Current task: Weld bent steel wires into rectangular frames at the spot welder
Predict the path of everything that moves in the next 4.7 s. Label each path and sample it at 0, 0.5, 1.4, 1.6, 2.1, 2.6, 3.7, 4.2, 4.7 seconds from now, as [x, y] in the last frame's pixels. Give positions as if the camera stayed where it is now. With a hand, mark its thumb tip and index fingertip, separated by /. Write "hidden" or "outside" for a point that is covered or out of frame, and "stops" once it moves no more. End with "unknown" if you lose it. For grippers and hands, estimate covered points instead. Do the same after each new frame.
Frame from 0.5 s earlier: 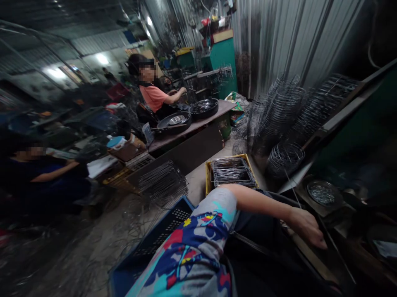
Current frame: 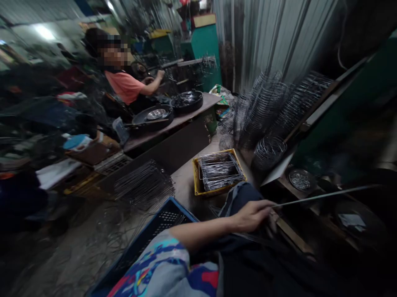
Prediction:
rectangular steel wire frame: [313, 213] [294, 264] [319, 256] [319, 256] [321, 257] [319, 245] [326, 245] [327, 245] [335, 224]
straight steel crossbar wire: hidden outside [327, 256] [326, 257] [299, 234] [319, 244] [327, 242] [333, 244] [341, 228]
left hand: [275, 213]/[282, 210] [236, 233]/[240, 219] [257, 243]/[252, 215] [258, 242]/[251, 214] [259, 246]/[254, 217] [259, 242]/[252, 213] [262, 241]/[255, 212] [263, 249]/[258, 213] [274, 230]/[268, 200]

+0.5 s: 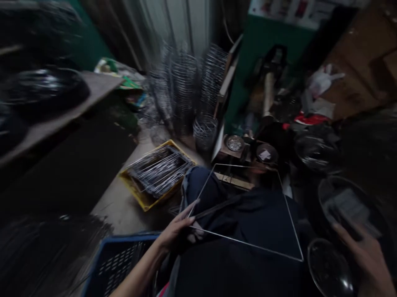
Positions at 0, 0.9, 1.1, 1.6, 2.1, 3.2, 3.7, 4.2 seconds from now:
rectangular steel wire frame: [246, 206] [256, 191] [256, 191] [257, 191] [254, 185] [257, 182] [258, 181] [258, 166]
straight steel crossbar wire: [350, 221] [260, 188] [259, 189] [242, 186] [254, 184] [257, 180] [260, 179] [261, 166]
left hand: [200, 218]/[201, 203] [218, 214]/[209, 194] [219, 212]/[208, 193] [221, 214]/[212, 194] [218, 213]/[208, 192] [221, 210]/[210, 190] [223, 215]/[212, 189] [226, 195]/[216, 173]
right hand: [340, 221]/[340, 213] [258, 229]/[257, 203] [258, 230]/[257, 204] [243, 231]/[242, 203] [252, 231]/[250, 204] [259, 228]/[255, 200] [262, 228]/[258, 200] [259, 203]/[258, 182]

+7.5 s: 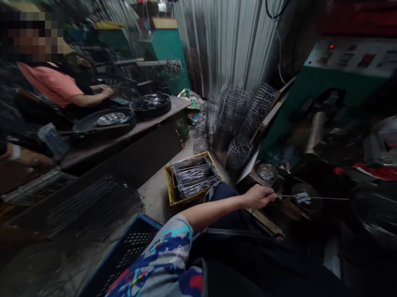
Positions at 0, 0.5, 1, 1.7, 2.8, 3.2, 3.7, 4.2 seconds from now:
rectangular steel wire frame: [304, 203] [291, 192] [290, 186] [282, 179] [284, 177] stops
left hand: [277, 197]/[272, 203] [268, 185]/[264, 189] [269, 183]/[263, 188] [261, 180]/[257, 186] [263, 182]/[260, 188] [264, 181]/[262, 187] stops

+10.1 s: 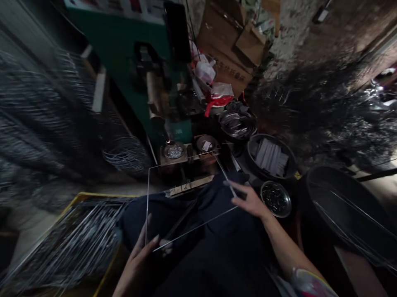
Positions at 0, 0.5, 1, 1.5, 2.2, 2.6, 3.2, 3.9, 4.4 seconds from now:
rectangular steel wire frame: [189, 196] [185, 195] [183, 196] [186, 193] [187, 193] [184, 191] [183, 188] [182, 183] [183, 182]
straight steel crossbar wire: [226, 177] [184, 191] [196, 173] [182, 187] [161, 198] [182, 187] [183, 185] [183, 181] [183, 180]
left hand: [166, 237]/[152, 217] [153, 246]/[143, 229] [147, 254]/[139, 235] [148, 250]/[140, 231] [152, 245]/[144, 227] [147, 247]/[137, 229] [146, 245]/[138, 227] [146, 241]/[142, 221] [151, 238]/[138, 223]
right hand: [234, 197]/[230, 181] [199, 234]/[187, 211] [207, 219]/[198, 197] [198, 232]/[185, 211] [186, 240]/[172, 221] [200, 230]/[185, 212] [203, 227]/[186, 210] [203, 222]/[186, 206] [203, 220]/[186, 203]

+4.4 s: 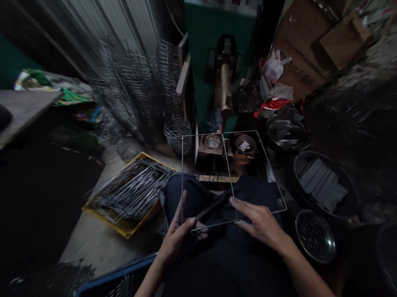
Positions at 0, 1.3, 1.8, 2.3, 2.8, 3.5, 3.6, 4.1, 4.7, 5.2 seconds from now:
rectangular steel wire frame: [230, 177] [216, 114] [216, 134] hidden hidden [226, 158] [226, 157] [230, 155] [224, 147] [221, 143]
straight steel crossbar wire: [230, 175] [214, 110] [216, 133] hidden hidden hidden hidden hidden hidden hidden
left hand: [196, 217]/[184, 196] [192, 134]/[184, 124] [188, 161]/[179, 146] unknown
right hand: [240, 221]/[230, 198] [227, 133]/[230, 124] [257, 149]/[254, 146] [316, 199]/[311, 197] [304, 220]/[303, 221] [286, 192]/[286, 188] [280, 190]/[278, 188] [261, 180]/[258, 174] [227, 145]/[228, 148] [223, 141]/[225, 144]

